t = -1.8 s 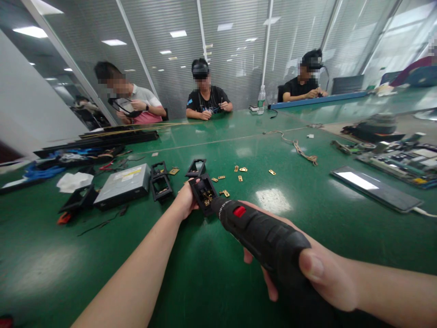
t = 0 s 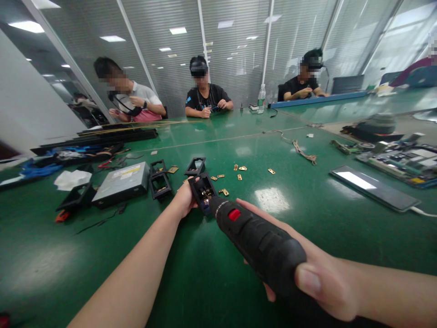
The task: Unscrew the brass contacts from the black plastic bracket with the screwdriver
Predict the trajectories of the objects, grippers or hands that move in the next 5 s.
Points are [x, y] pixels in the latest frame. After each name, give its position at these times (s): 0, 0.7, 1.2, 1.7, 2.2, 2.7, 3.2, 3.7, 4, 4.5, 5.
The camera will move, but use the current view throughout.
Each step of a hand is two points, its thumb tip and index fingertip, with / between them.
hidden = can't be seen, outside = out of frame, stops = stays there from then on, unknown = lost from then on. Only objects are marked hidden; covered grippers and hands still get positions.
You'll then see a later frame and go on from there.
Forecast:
right hand: [300, 273]/[243, 206] [299, 270]/[244, 209] [299, 270]/[246, 209] [296, 262]/[247, 209] [301, 270]/[244, 208] [295, 271]/[242, 208] [295, 267]/[241, 206] [300, 282]/[240, 210] [295, 283]/[239, 208] [303, 275]/[241, 206] [293, 279]/[236, 207]

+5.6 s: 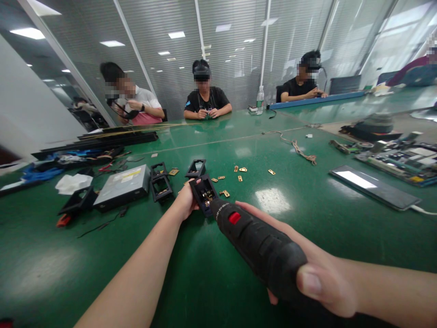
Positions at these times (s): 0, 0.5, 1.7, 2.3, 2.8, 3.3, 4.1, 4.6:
black cordless screwdriver: [261, 248] [259, 249] [260, 230] [272, 221] [273, 217] [273, 222] [260, 236] [263, 238]
right hand: [297, 283]/[238, 210] [295, 291]/[237, 209] [287, 320]/[227, 245] [302, 293]/[256, 260] [297, 283]/[260, 261] [302, 310]/[263, 260] [284, 324]/[263, 275] [284, 327]/[266, 277]

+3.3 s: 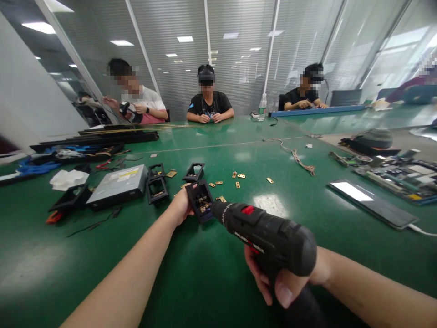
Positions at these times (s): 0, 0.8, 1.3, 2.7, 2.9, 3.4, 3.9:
black cordless screwdriver: [268, 234] [254, 249] [257, 250] hidden [253, 247] [245, 257] [250, 253]
right hand: outside/[256, 273] outside/[254, 291] outside/[257, 293] unknown

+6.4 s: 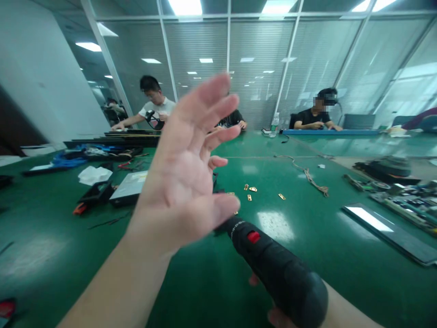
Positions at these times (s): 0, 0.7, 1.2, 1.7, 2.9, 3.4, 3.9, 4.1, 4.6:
black cordless screwdriver: [277, 265] hidden hidden [268, 258] hidden hidden hidden [271, 259] [265, 262]
black plastic bracket with brass contacts: [220, 227] [213, 208] stops
left hand: [225, 166]/[221, 98] [211, 190]/[219, 192] [213, 191]/[222, 195] stops

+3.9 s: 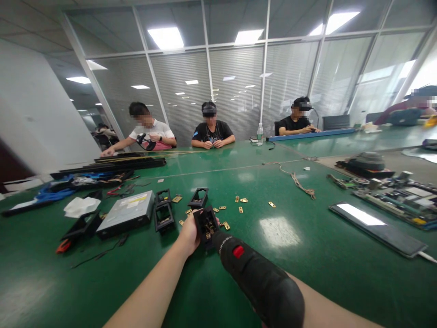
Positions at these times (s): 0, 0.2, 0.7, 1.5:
black cordless screwdriver: hidden [260, 278] [254, 282] [252, 286]

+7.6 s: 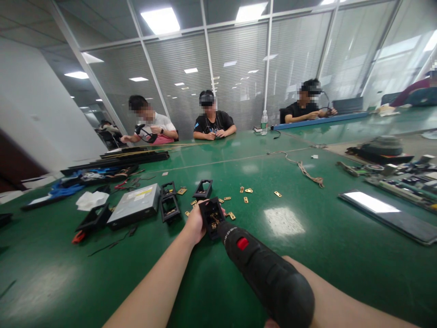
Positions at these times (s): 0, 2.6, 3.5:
left hand: [209, 201]/[220, 205] [205, 212]/[211, 198] [207, 212]/[217, 198]

